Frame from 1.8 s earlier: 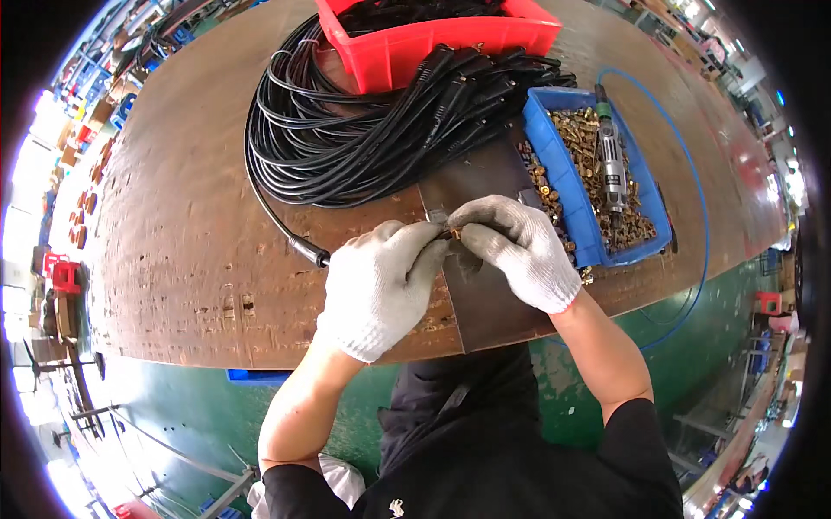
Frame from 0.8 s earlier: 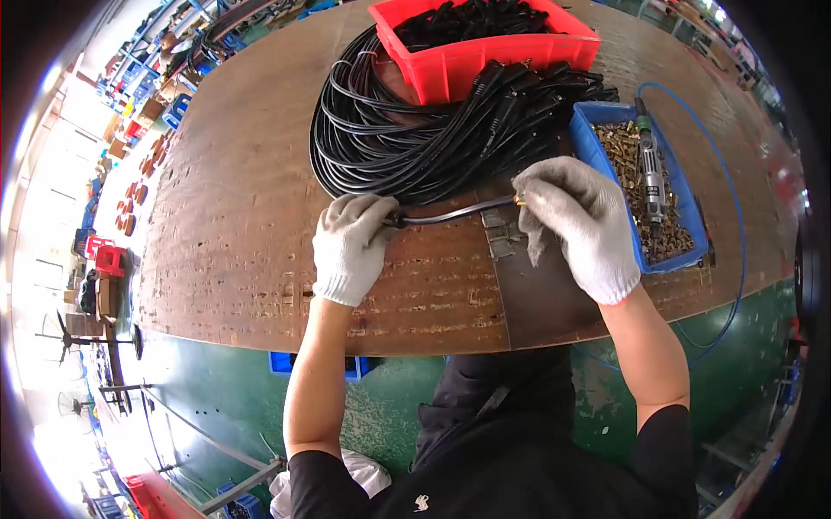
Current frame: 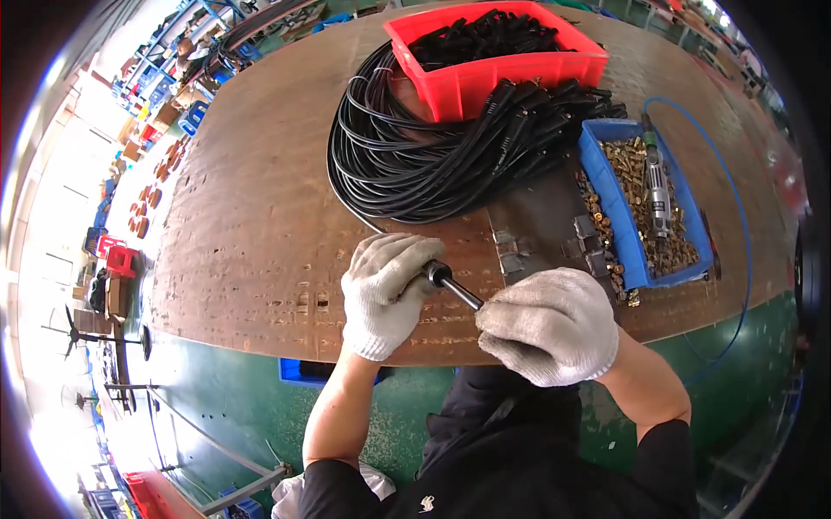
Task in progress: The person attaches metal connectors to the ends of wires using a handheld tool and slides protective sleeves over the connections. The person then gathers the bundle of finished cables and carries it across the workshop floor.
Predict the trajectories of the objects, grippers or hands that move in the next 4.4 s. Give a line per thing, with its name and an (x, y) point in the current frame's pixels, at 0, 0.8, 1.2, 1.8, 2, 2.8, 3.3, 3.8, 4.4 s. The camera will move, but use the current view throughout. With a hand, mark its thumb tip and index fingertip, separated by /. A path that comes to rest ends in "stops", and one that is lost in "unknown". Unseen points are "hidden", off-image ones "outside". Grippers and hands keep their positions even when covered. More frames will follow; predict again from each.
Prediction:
black cable with sleeve and brass connector: (448, 280) (451, 282) (474, 280) (490, 274) (488, 247) (482, 167) (473, 177) (485, 220) (486, 288)
left hand: (422, 277)/(431, 244) (440, 290)/(443, 257) (464, 300)/(467, 259) (470, 289)/(483, 251) (466, 268)/(480, 230) (507, 138)/(508, 189) (502, 165)/(514, 171) (480, 176)/(496, 194) (445, 220)/(496, 226)
right hand: (486, 338)/(487, 321) (488, 305)/(493, 280) (504, 291)/(504, 277) (519, 277)/(518, 264) (510, 243)/(500, 231) (544, 151)/(519, 153) (499, 168)/(488, 177) (552, 175)/(534, 172) (476, 299)/(484, 267)

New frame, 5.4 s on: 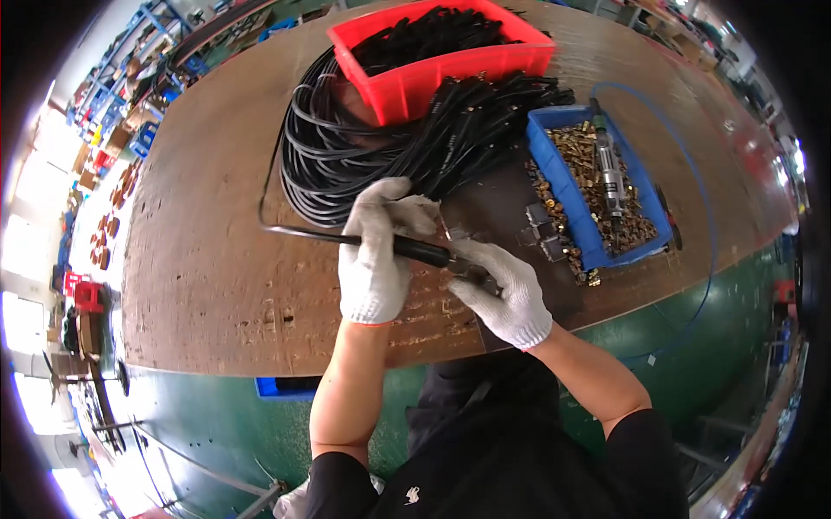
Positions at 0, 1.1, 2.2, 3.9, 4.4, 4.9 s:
black cable with sleeve and brass connector: (415, 249) (485, 221) (428, 318) hidden hidden hidden
left hand: (366, 197)/(407, 182) (411, 140)/(456, 168) (368, 263)/(416, 271) (329, 437)/(332, 439) (264, 375)/(266, 365) (413, 148)/(404, 130)
right hand: (455, 282)/(453, 251) (496, 254)/(512, 227) (417, 333)/(429, 310) (453, 253)/(466, 237) (424, 314)/(444, 294) (449, 226)/(479, 226)

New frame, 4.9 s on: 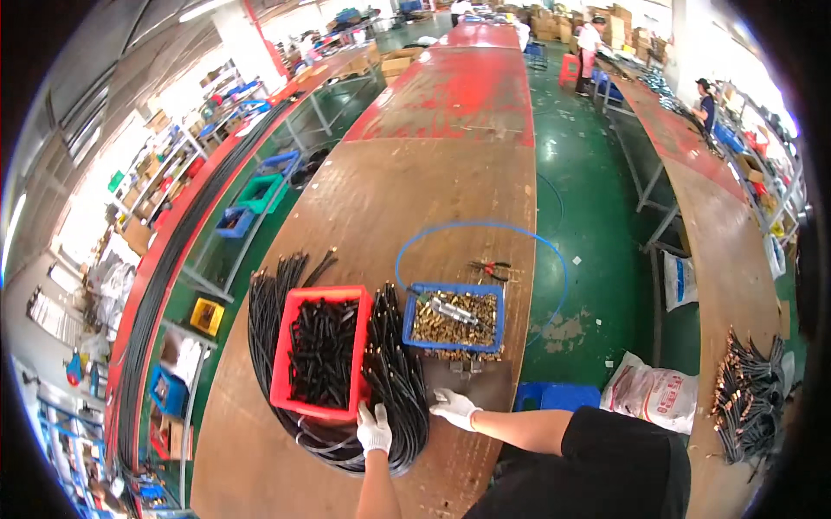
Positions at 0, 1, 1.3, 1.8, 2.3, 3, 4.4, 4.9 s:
tied bundle of black cables: (353, 444) (372, 440) (372, 442) (373, 448) (324, 477) (319, 490) stops
left hand: (380, 406)/(361, 401) (395, 387)/(381, 403) (401, 393)/(382, 404) (387, 389)/(390, 394) (353, 498)/(335, 502) outside outside outside
right hand: (433, 410)/(437, 390) (400, 405)/(402, 393) (400, 406)/(399, 390) (389, 406)/(384, 390) (340, 516)/(334, 516) outside outside outside

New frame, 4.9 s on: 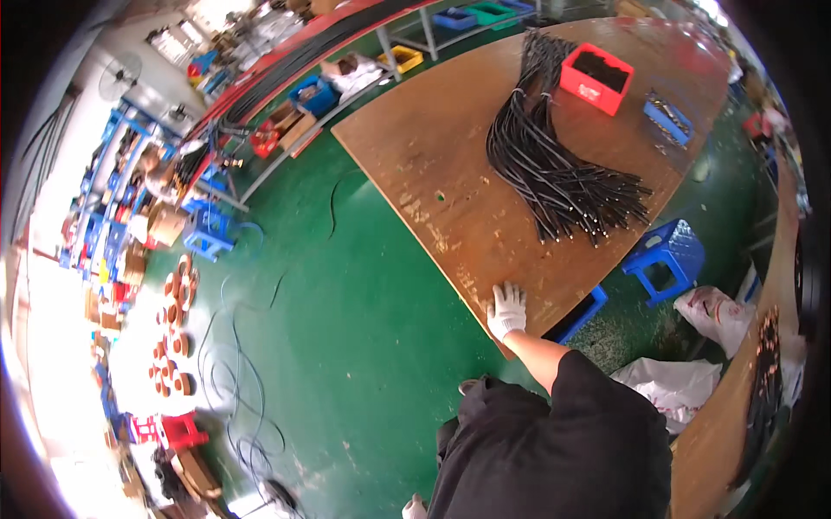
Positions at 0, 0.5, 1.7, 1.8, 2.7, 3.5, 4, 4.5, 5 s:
tied bundle of black cables: (535, 149) (535, 149) (535, 149) (535, 149) (453, 154) (416, 180) (431, 188) (413, 189) (340, 187)
left hand: (428, 479)/(431, 484) (347, 367)/(346, 370) (425, 124)/(425, 110) (425, 125)/(425, 113) (431, 122)/(431, 114) (417, 168)/(425, 169) (415, 175)/(434, 166) (399, 169)/(420, 172) (330, 184)/(355, 197)
right hand: (491, 306)/(497, 285) (483, 312)/(496, 297) (540, 149)/(555, 145) (559, 138)/(580, 145) (457, 135)/(460, 150) (370, 200)/(370, 215) (409, 177)/(411, 197) (393, 183)/(394, 188) (313, 154)/(336, 151)

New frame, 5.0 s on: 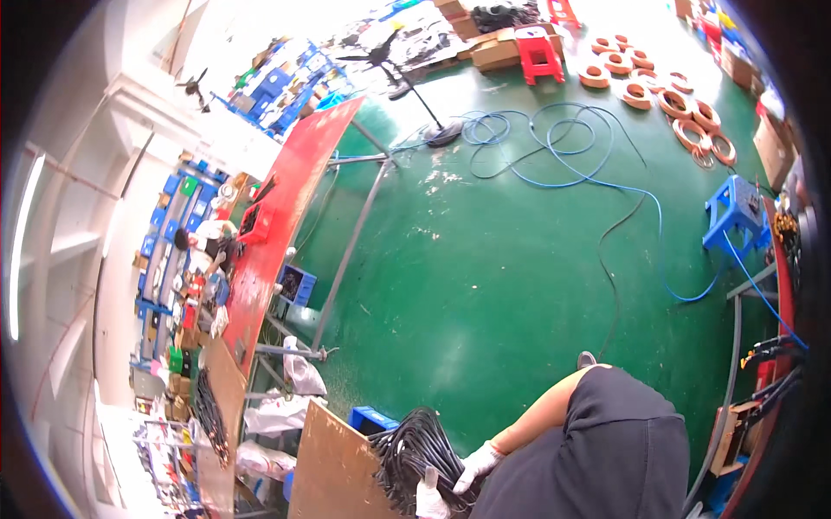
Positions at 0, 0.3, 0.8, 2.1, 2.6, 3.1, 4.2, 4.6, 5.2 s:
tied bundle of black cables: (431, 465) (472, 410) (519, 283) (581, 110) (591, 78) (583, 50) (604, 20) (597, 9) outside
left hand: (438, 464)/(443, 460) (467, 406)/(442, 408) (511, 269)/(507, 281) (574, 65)/(569, 78) (586, 42)/(583, 55) (577, 13)/(575, 24) outside (580, 3)/(577, 5) outside
right hand: (454, 492)/(448, 500) (492, 439)/(505, 443) (506, 323)/(492, 331) (557, 83)/(553, 90) (585, 63)/(576, 69) (574, 27)/(567, 32) (595, 10)/(590, 15) outside outside

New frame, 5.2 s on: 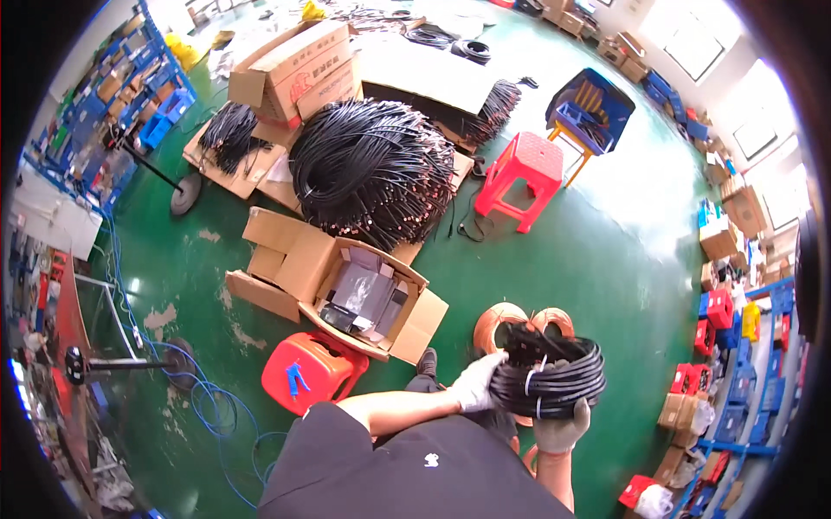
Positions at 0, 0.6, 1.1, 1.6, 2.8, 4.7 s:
tied bundle of black cables: (548, 376) (517, 201) (326, 71) (352, 138) (352, 138) hidden
left hand: (511, 394)/(506, 366) (498, 225)/(469, 197) (352, 85)/(328, 87) (459, 395)/(456, 412) (500, 476)/(507, 476) outside
right hand: (586, 401)/(567, 362) (568, 153)/(523, 134) (339, 16)/(331, 31) (559, 265)/(559, 268) (461, 299)/(463, 293) (238, 499)/(240, 496)

